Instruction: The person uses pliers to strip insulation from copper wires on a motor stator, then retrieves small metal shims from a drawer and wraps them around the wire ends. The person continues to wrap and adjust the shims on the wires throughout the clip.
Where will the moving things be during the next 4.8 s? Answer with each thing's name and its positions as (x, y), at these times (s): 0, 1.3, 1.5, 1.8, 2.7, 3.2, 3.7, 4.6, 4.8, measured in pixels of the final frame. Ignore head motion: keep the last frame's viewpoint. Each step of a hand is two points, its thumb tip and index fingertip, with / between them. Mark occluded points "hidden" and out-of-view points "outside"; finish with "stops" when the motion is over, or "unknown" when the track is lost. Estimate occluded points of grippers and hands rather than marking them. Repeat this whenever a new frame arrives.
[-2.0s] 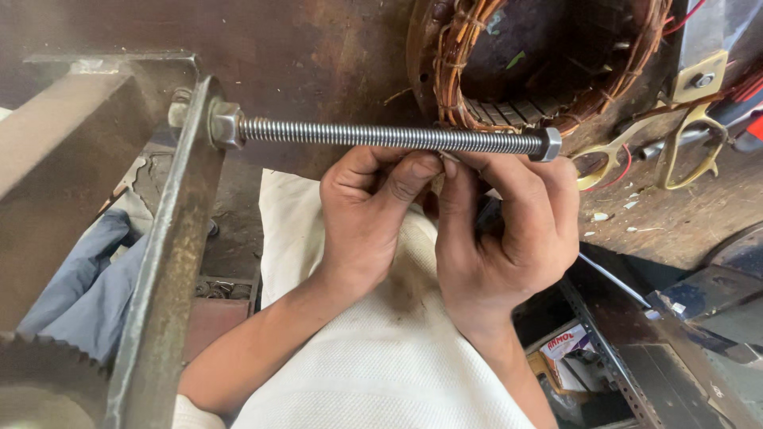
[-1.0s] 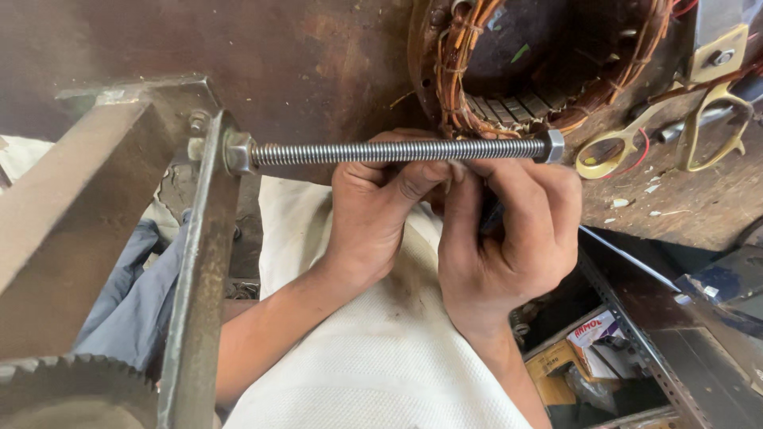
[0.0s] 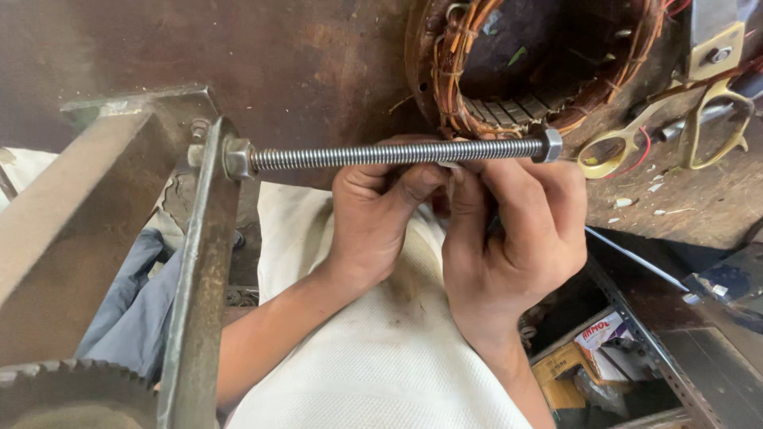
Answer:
razor blade: (452, 167) (464, 162) (456, 171) (459, 153) (475, 166) (485, 183) (476, 170) (477, 161) (479, 162)
left hand: (438, 168)/(448, 155) (439, 160)/(449, 156) (435, 159)/(446, 150) (439, 159)/(448, 147) (437, 161)/(447, 154) (433, 174)/(445, 174) (440, 173)/(439, 163) stops
right hand: (465, 154)/(480, 150) (467, 155)/(487, 151) (464, 161)/(482, 153) (467, 156)/(484, 144) (480, 171)/(496, 157) (477, 184)/(487, 181) (466, 171)/(476, 164) (468, 166)/(480, 156) (465, 163)/(477, 159)

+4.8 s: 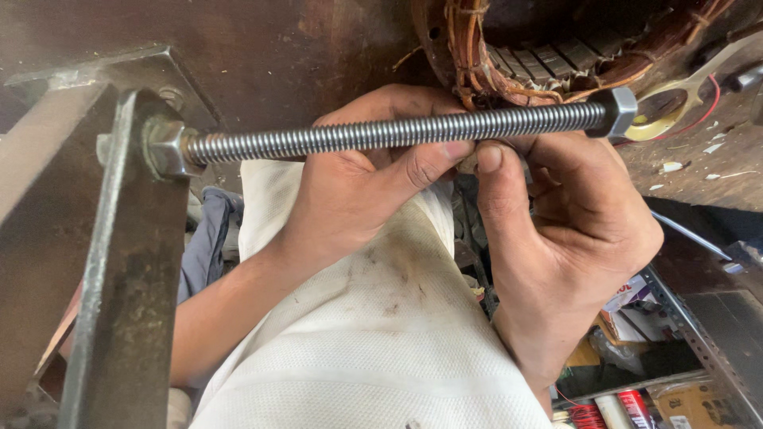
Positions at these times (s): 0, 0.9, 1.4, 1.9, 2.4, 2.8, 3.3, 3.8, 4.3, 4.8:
razor blade: (508, 148) hidden hidden (720, 132) (699, 30) stops
brass-handled scissors: (721, 60) (721, 60) (721, 60) (721, 60) (721, 60) (721, 60) (721, 60) (700, 182) (684, 271) hidden
loose red wire: (711, 112) (711, 112) (711, 112) (711, 112) (711, 112) (711, 112) (711, 112) (667, 197) (642, 245) hidden
copper stator lead wire with yellow sleeve: hidden hidden hidden (492, 154) (537, 173) (526, 181) (518, 182) (524, 171) (520, 170) (538, 171)
left hand: (450, 150)/(453, 134) (455, 146)/(460, 126) (461, 144)/(464, 127) (478, 185)/(476, 157) (492, 168)/(532, 154) (525, 189)/(539, 183) (494, 181)/(497, 160) (501, 170)/(499, 150) (490, 165)/(496, 148) (491, 168)/(549, 138)
right hand: (489, 144)/(506, 138) (495, 151)/(518, 132) (511, 143)/(526, 128) (695, 137)/(749, 134) outside (508, 198)/(526, 166) (752, 187)/outside unknown

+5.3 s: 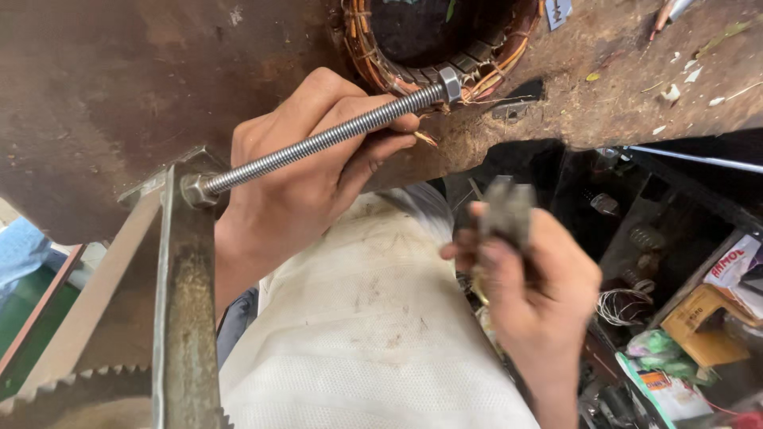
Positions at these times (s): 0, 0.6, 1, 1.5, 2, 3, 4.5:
razor blade: (558, 12) (558, 12) (558, 12) (558, 12) (558, 12) (558, 12) outside
flat metal wire-stripping pliers: (507, 217) (430, 169) (432, 161) (427, 159) (484, 180) outside outside
copper stator lead wire with yellow sleeve: (423, 137) (422, 114) (424, 109) (424, 109) (424, 120) (423, 142) (424, 127)
left hand: (413, 136)/(400, 108) (409, 119)/(393, 83) (411, 117)/(389, 89) (407, 119)/(390, 90) (411, 128)/(399, 90) (406, 149)/(400, 149) (411, 157)/(392, 124)
right hand: (502, 232)/(497, 202) (429, 190)/(440, 136) (421, 170)/(428, 136) (415, 156)/(422, 139) (483, 170)/(486, 159) outside (605, 23)/outside

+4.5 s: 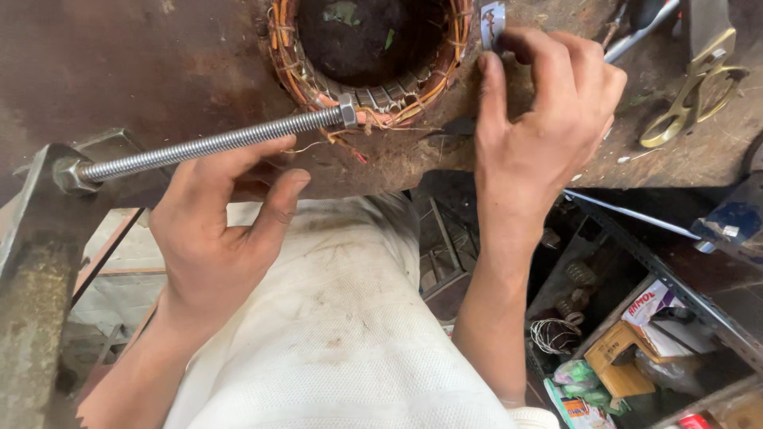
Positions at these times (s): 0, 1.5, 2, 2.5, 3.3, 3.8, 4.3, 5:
razor blade: (492, 26) (343, 149) (314, 142) (303, 129) (401, 149) (509, 28) (509, 28) hidden
copper stator lead wire with yellow sleeve: (312, 145) (286, 138) (286, 145) (279, 137) (296, 139) (308, 144) (320, 150) (331, 120)
left hand: (303, 175)/(275, 140) (269, 165)/(267, 139) (275, 167)/(271, 150) (280, 163)/(254, 139) (303, 181)/(270, 137) (313, 165)/(298, 149) (294, 142)/(301, 104) (276, 137)/(296, 109)
right hand: (491, 65)/(521, 42) (335, 176)/(344, 151) (309, 156)/(313, 136) (302, 136)/(302, 110) (414, 154)/(431, 137) (508, 69)/(527, 32) (346, 168)/(355, 149) (324, 146)/(333, 138)

